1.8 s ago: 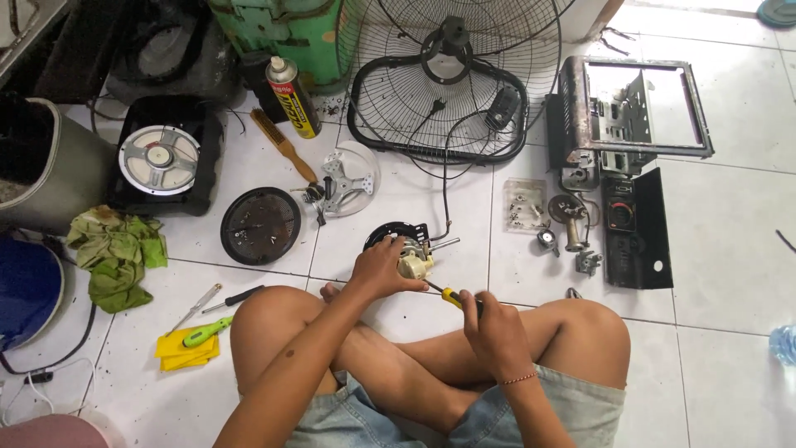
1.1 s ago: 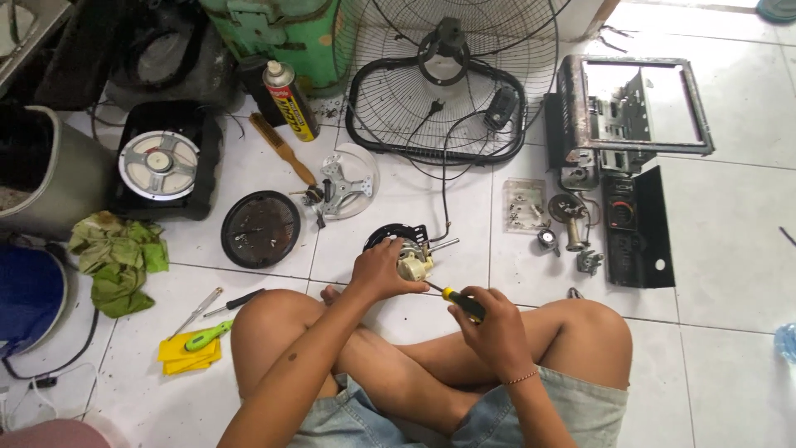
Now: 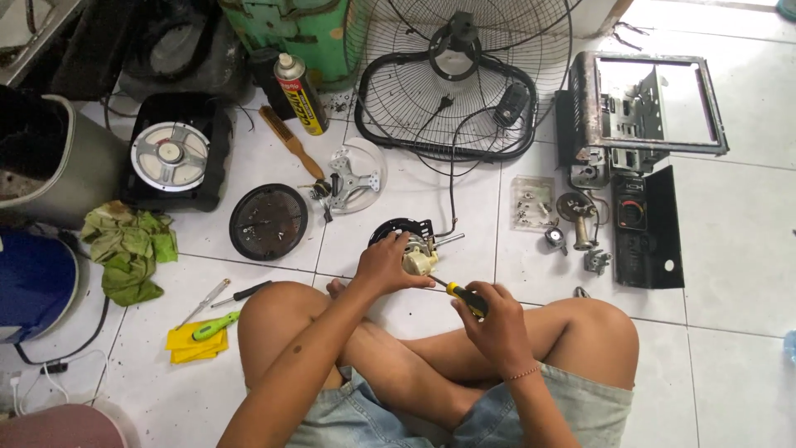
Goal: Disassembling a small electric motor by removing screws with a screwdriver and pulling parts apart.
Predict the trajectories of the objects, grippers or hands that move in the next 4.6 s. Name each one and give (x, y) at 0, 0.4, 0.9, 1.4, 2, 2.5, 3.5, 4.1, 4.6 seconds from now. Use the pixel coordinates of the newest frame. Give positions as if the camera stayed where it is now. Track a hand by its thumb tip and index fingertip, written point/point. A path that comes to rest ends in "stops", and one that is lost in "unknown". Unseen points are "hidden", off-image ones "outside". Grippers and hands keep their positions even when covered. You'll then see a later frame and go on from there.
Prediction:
yellow and black screwdriver: (459, 292) (461, 298) (504, 296) stops
cream plastic gearbox: (419, 261) (418, 262) (426, 263) (431, 267) (431, 270) (431, 271) (433, 269) (430, 269) (435, 261)
left hand: (431, 288)/(403, 236) (431, 283)/(405, 232) (415, 286)/(430, 249) (418, 285)/(425, 253) (420, 287)/(428, 255) (421, 287)/(428, 256) (418, 284)/(428, 256) (433, 289)/(437, 257) (434, 274)/(438, 271)
right hand: (457, 304)/(468, 289) (463, 312)/(462, 293) (470, 294)/(466, 280) (434, 278)/(433, 274) (433, 279)/(436, 273) (432, 279)/(435, 275) (438, 279)/(438, 274) (436, 270)/(436, 266) (443, 272)/(435, 269)

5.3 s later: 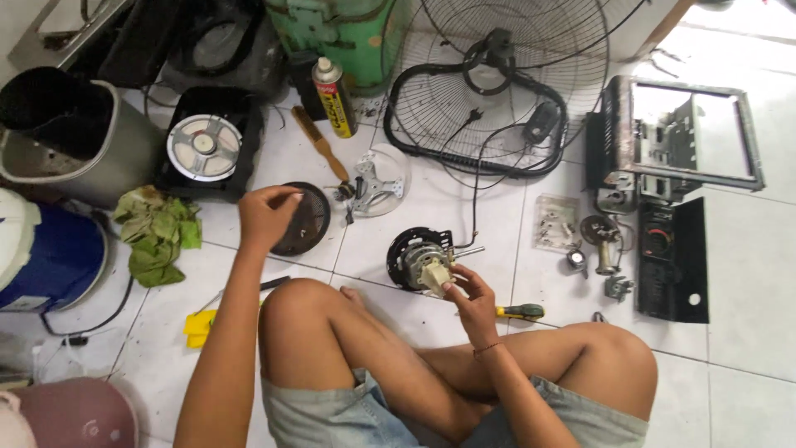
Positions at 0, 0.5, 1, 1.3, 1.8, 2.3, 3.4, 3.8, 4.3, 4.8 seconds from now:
electric motor with black mounting plate: (419, 258) (415, 256) (420, 257) (425, 258) (432, 263) (443, 271) (446, 283) stops
cream plastic gearbox: (435, 276) (434, 275) (433, 276) (435, 277) (446, 280) (481, 262) (460, 277) (453, 275) (452, 266) (452, 259)
left hand: (296, 198)/(299, 193) (287, 236)/(290, 234) (297, 236)/(296, 235) (296, 232)/(295, 229) (415, 252)/(411, 236) (430, 289)/(430, 254) (457, 295)/(458, 260) (447, 285)/(450, 263) (441, 273)/(449, 259) (227, 280)/(233, 275)
right hand: (444, 285)/(452, 266) (442, 284)/(450, 265) (441, 285)/(449, 267) (431, 293)/(447, 265) (443, 289)/(456, 267) (490, 264)/(486, 257) (492, 267)/(458, 287) (470, 272)/(458, 290) (452, 280)/(448, 281) (454, 272)/(452, 273)

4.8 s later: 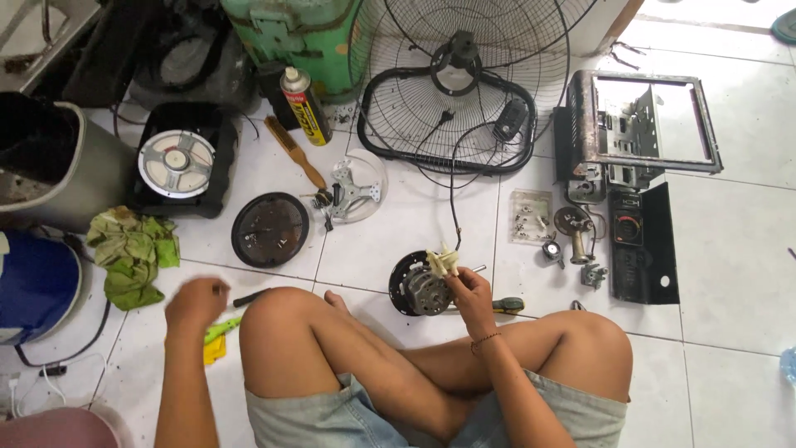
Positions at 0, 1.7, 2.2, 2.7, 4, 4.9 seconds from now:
cream plastic gearbox: (443, 263) (455, 254) (455, 254) (460, 256) (447, 251) (398, 241)
right hand: (446, 275)/(443, 277) (456, 266)/(454, 268) (457, 267)/(454, 269) (459, 268)/(457, 271) (450, 275)/(455, 266) (467, 264)/(468, 251)

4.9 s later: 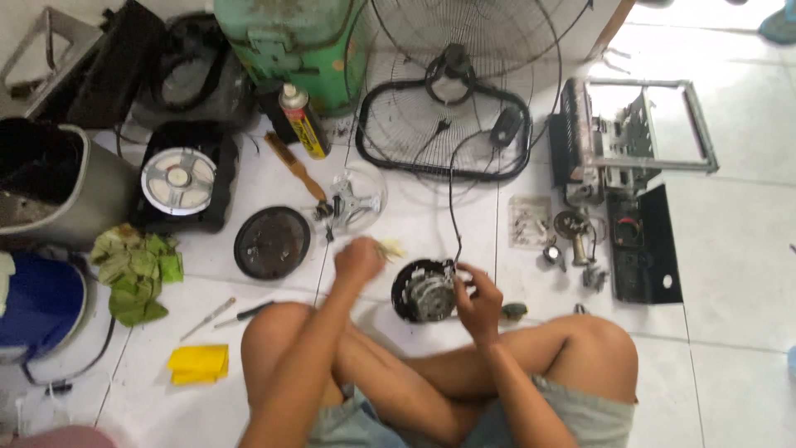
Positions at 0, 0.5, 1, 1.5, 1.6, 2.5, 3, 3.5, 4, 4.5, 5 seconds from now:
yellow and black screwdriver: (510, 311) (510, 311) (510, 311) (510, 311) (510, 311) (510, 311) (510, 311) (485, 301) (482, 290) (482, 280) (490, 265)
electric motor with black mounting plate: (425, 291) (425, 291) (425, 291) (425, 291) (425, 291) (425, 291) (425, 291) (429, 277) (414, 269) stops
cream plastic gearbox: (388, 250) (331, 254) stops
clear tester screwdriver: (209, 319) (209, 319) (209, 319) (218, 307) (218, 305) (192, 309) (199, 307) (206, 304) stops
left hand: (375, 249)/(373, 243) (318, 251)/(322, 248) (287, 242)/(285, 246) (209, 315)/(209, 308) (206, 311)/(208, 309) (228, 314)/(211, 320) (250, 263)/(235, 258) (440, 285)/(418, 255) (425, 273)/(399, 242) (420, 278)/(393, 249) (418, 278)/(391, 247)
right hand: (456, 271)/(457, 258) (460, 269)/(459, 261) (463, 272)/(461, 264) (466, 271)/(464, 264) (467, 271)/(465, 264) (467, 272)/(464, 265) (488, 272)/(490, 269) (499, 305)/(495, 299) (492, 305)/(495, 294) (491, 286)/(494, 286) (492, 268)/(502, 269)

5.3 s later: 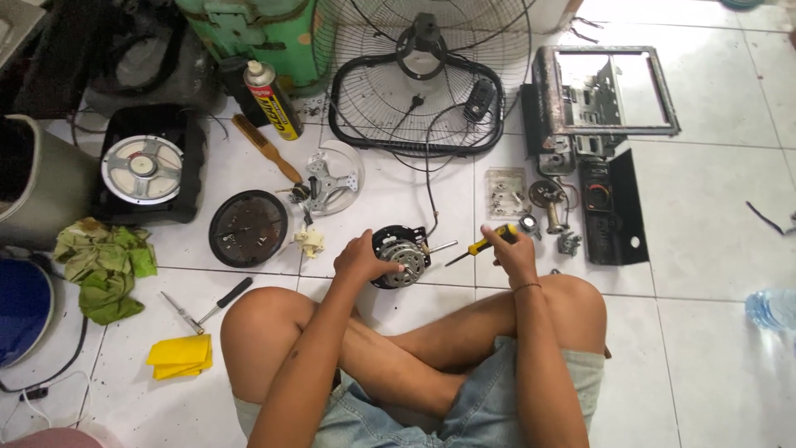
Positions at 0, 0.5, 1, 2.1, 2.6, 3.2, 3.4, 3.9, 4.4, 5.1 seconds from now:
yellow and black screwdriver: (485, 243) (483, 235) (467, 231) (469, 235) (468, 232) (466, 226) (460, 235) (440, 260) stops
left hand: (401, 267)/(370, 235) (398, 266)/(371, 236) (369, 239)/(355, 221) (376, 257)/(394, 230) (403, 251)/(384, 258) (396, 243)/(384, 248) (389, 237)/(376, 248) (389, 234)/(381, 254) (387, 251)/(388, 251) (386, 257)/(386, 257)
right hand: (484, 229)/(492, 239) (504, 220)/(505, 234) (481, 228)/(475, 228) (473, 237)/(469, 240) (471, 239)/(468, 241) (473, 237)/(468, 238) (469, 248)/(462, 248) (450, 267)/(444, 270) stops

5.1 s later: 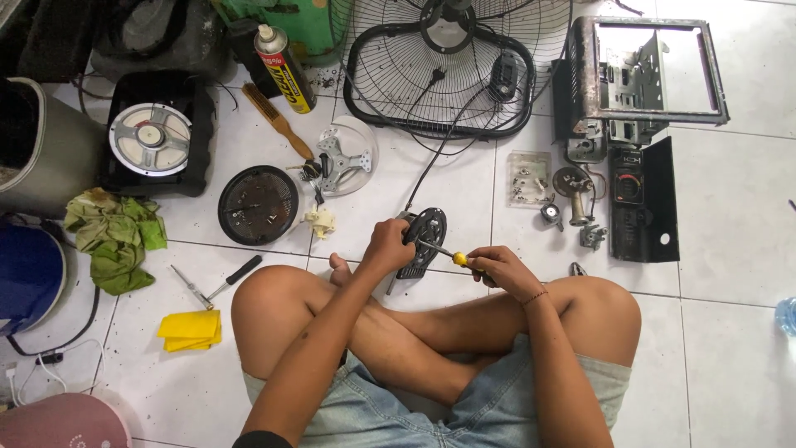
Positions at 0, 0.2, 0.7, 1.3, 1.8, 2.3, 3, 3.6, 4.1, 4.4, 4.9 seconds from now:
yellow and black screwdriver: (461, 259) (462, 259) (462, 258) (450, 267) (444, 267) (449, 260) stops
right hand: (470, 261)/(463, 265) (472, 261)/(465, 264) (473, 261)/(465, 264) (457, 262)/(457, 279) (451, 267)/(451, 282) (452, 269)/(458, 268) (454, 258)/(461, 278) (451, 258)/(458, 272) (454, 266)/(461, 267) (452, 265)/(460, 267) (451, 262)/(459, 274)

